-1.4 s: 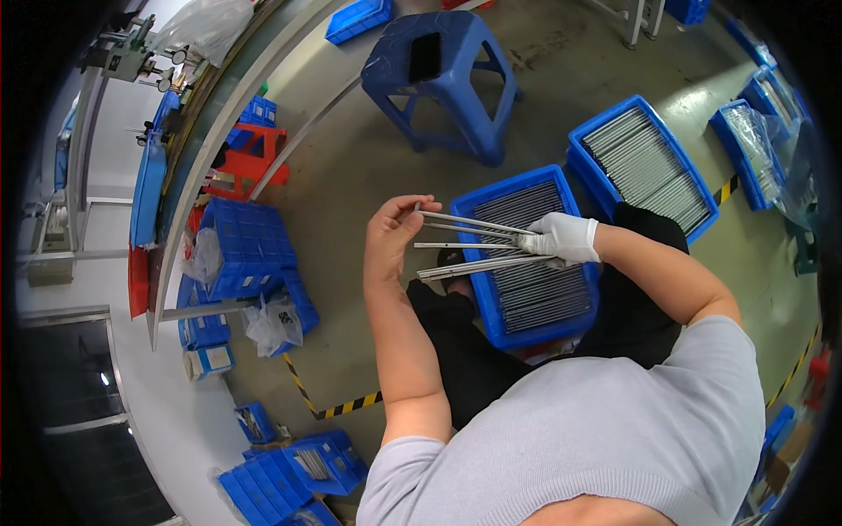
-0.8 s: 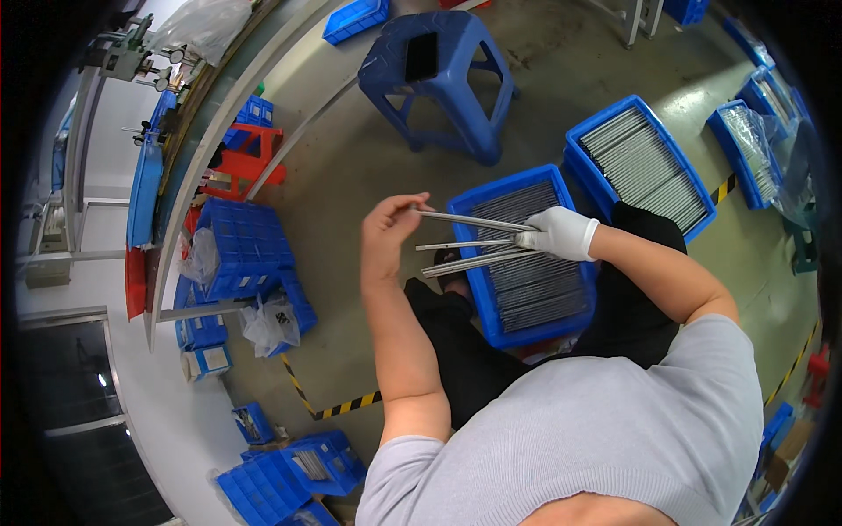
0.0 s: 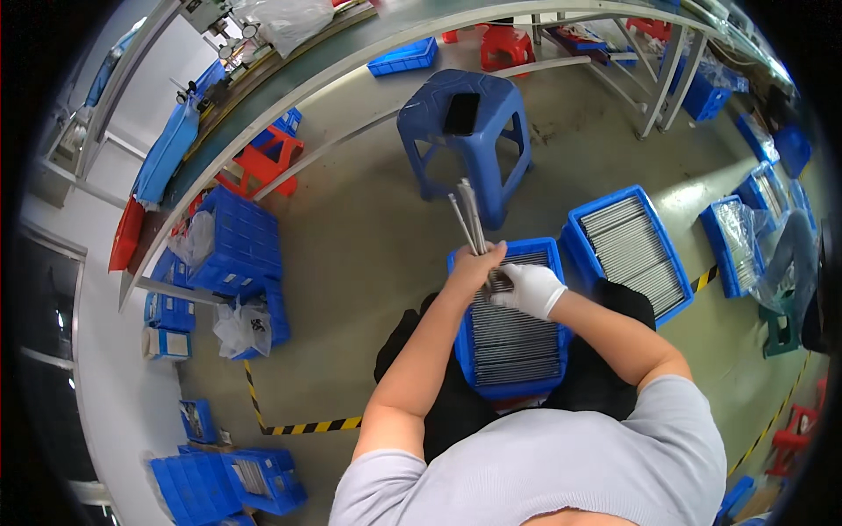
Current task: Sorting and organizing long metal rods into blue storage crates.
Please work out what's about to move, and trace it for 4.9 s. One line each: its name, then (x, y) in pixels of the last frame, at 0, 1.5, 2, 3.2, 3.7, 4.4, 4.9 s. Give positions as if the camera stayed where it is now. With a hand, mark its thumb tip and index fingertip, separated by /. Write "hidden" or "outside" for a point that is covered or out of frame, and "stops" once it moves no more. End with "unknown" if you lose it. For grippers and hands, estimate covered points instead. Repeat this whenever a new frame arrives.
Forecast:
bunch of long metal rods: (479, 243) (514, 231) (503, 243) (499, 252) (502, 255) (497, 257) (495, 258)
left hand: (502, 244)/(497, 257) (441, 233)/(444, 230) (433, 225)/(446, 231) (448, 248)/(451, 249) (411, 233)/(418, 236) (447, 246)/(449, 240) (446, 253)/(445, 242)
right hand: (497, 297)/(506, 285) (530, 254)/(537, 257) (526, 267)/(533, 269) (530, 269)/(540, 262) (528, 270)/(542, 271) (523, 273)/(538, 275) (522, 275)/(536, 276)

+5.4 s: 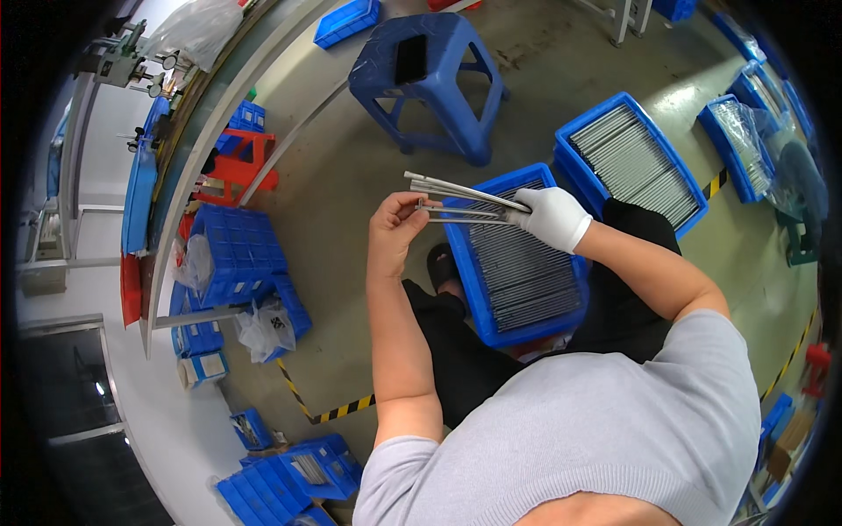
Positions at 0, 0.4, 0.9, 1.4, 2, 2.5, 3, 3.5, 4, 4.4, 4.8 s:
bunch of long metal rods: (476, 201) (483, 195) (477, 218) (475, 222) (476, 225) (477, 211) (484, 205) (479, 222) (480, 223) (481, 228) (479, 234)
small metal ring gauge: (420, 205) (418, 207) (417, 208) (415, 210) (405, 203) (415, 206) (381, 202) (414, 206) (409, 202) (405, 200) (401, 195)
left hand: (428, 211)/(423, 195) (382, 200)/(389, 197) (409, 203)/(415, 200) (419, 216)/(421, 201) (405, 206)/(407, 194) (422, 213)/(419, 195) (389, 203)/(394, 196) (415, 202)/(420, 197) (426, 209)/(427, 199) (403, 197)/(411, 196) (406, 205)/(409, 199)
right hand: (505, 216)/(519, 216) (510, 212)/(518, 217) (499, 228)/(510, 240) (501, 236)/(506, 242) (500, 225)/(518, 243) (505, 219)/(523, 220) (506, 216)/(520, 220) (501, 224)/(525, 233) (505, 228)/(527, 226) (503, 231)/(525, 233) (502, 240)/(517, 238)

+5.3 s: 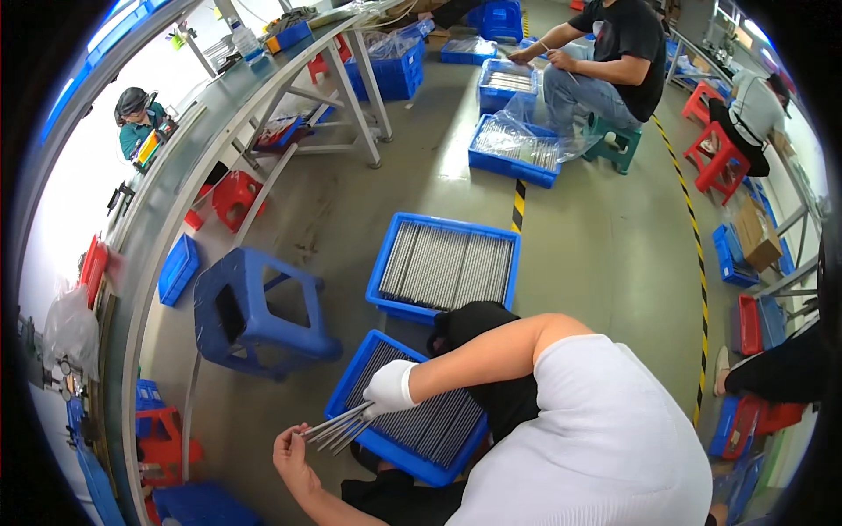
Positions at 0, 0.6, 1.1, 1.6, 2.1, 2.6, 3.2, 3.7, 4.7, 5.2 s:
bunch of long metal rods: (351, 421) (339, 415) (372, 368) (451, 270) (456, 271) (450, 270) hidden hidden hidden hidden
bunch of long metal rods: hidden hidden hidden hidden hidden hidden hidden hidden (434, 400) (412, 390)
small metal ring gauge: (281, 431) (277, 427) (305, 393) (298, 405) (304, 399) (304, 400) (299, 400) (285, 414) (278, 439) (279, 433)
left hand: (294, 433)/(295, 428) (260, 435)/(274, 418) (288, 398)/(298, 387) (287, 404)/(299, 397) (291, 396)/(305, 391) (292, 398)/(305, 392) (287, 401)/(300, 394) (271, 415)/(286, 407) (264, 443)/(279, 432) (265, 430)/(278, 424)
right hand: (368, 419)/(382, 403) (377, 427)/(374, 404) (369, 404)/(359, 388) (444, 292)/(444, 289) (461, 277)/(455, 274) (453, 275)/(450, 272) (453, 267)/(454, 267) (387, 339)/(383, 337) (438, 393)/(438, 391) (414, 381)/(417, 378)

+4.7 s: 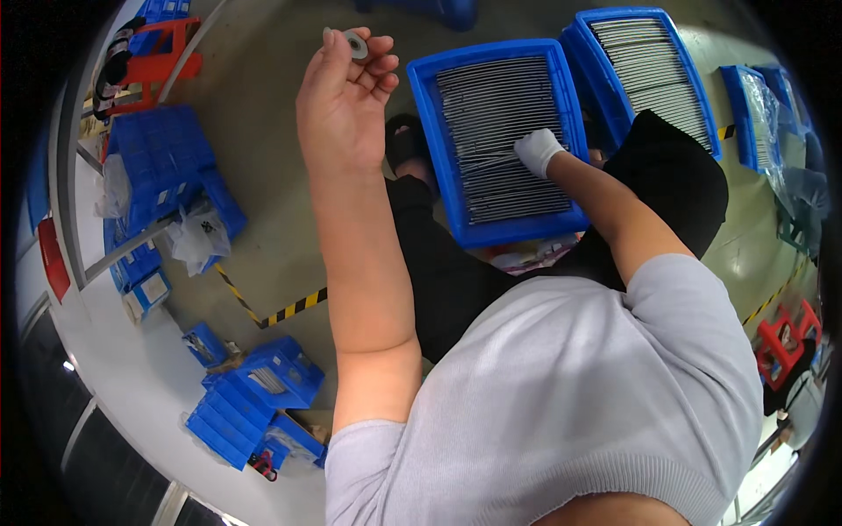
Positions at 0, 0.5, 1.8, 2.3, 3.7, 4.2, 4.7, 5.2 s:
bunch of long metal rods: (516, 154) (520, 128) (504, 26) (498, 22) (516, 26) (496, 41) (491, 42) (491, 71)
small metal ring gauge: (354, 45) (363, 39) hidden (387, 30) hidden hidden hidden (380, 50)
left hand: (327, 37)/(364, 37) (345, 20)/(372, 26) (318, 32)/(339, 34) (378, 26)/(394, 28) (367, 44)/(379, 47) (396, 44)/(398, 40) (403, 50)/(403, 43) (371, 41)/(391, 40)
right hand: (527, 154)/(527, 152) (533, 124)/(536, 123) (546, 65)/(547, 71) (547, 59)/(562, 57) (563, 61)/(582, 63) (545, 73)/(567, 75) (544, 74)/(563, 74) (533, 102)/(535, 102)

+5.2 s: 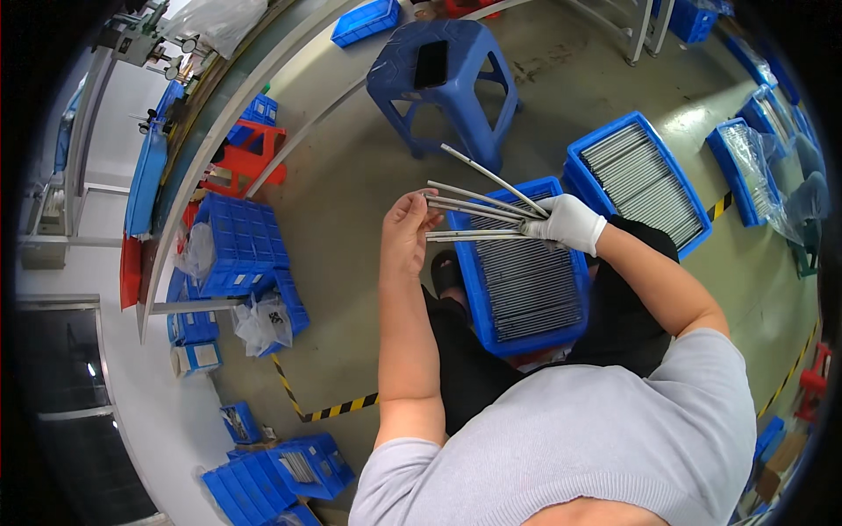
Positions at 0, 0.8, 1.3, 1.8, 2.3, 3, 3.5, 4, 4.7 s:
small metal ring gauge: (424, 200) hidden hidden hidden (432, 209) (446, 211) stops
left hand: (418, 194)/(430, 193) (432, 205)/(436, 204) (429, 207)/(437, 203) (434, 207)/(440, 203) (435, 207)/(438, 199) (454, 211)/(451, 202) (419, 200)/(427, 201) (447, 209)/(449, 202) (405, 202)/(411, 203)
right hand: (520, 229)/(527, 229) (526, 221)/(538, 220) (529, 213)/(540, 212) (528, 217)/(543, 215) (528, 215)/(542, 215) (524, 217)/(538, 216) (527, 222)/(541, 224) stops

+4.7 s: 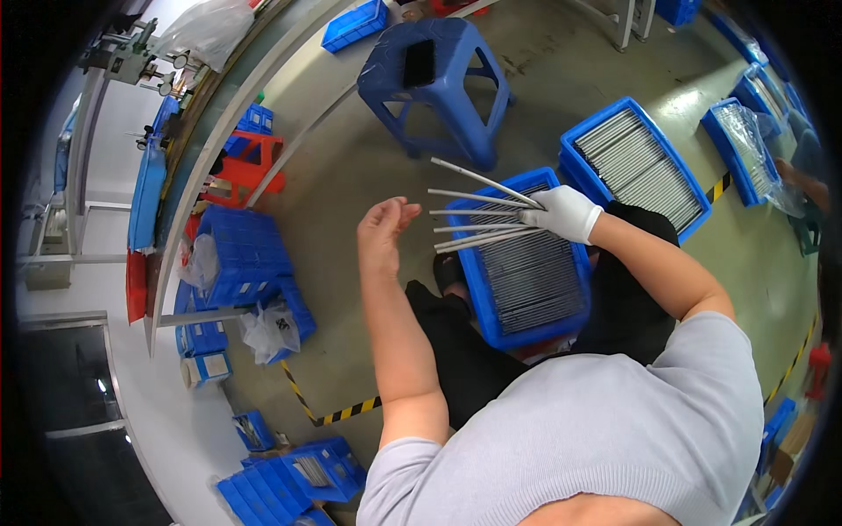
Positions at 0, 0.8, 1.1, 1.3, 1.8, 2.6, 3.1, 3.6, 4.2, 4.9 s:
bunch of long metal rods: (491, 212) (488, 231) (485, 230) (491, 235) (490, 249) (489, 250) (496, 213) (476, 220) (518, 238) (493, 179)
small metal ring gauge: (433, 208) (429, 208) (436, 211) (432, 210) (421, 207) hidden hidden hidden hidden (415, 193)
left hand: (399, 201)/(406, 202) (431, 209)/(433, 199) (439, 211)/(440, 203) (398, 202)/(405, 199) (420, 200)/(428, 198) (417, 204)/(422, 200) (493, 199)/(508, 197) (476, 220)/(473, 219) (505, 235)/(500, 224) (408, 186)/(423, 188)
right hand: (520, 219)/(531, 219) (514, 229)/(527, 236) (514, 230)/(529, 230) (518, 234)/(532, 241) (516, 245)/(533, 250) (515, 245)/(534, 252) (499, 233)/(512, 244) (502, 252)/(493, 235) (517, 251)/(533, 257) (522, 204)/(535, 198)

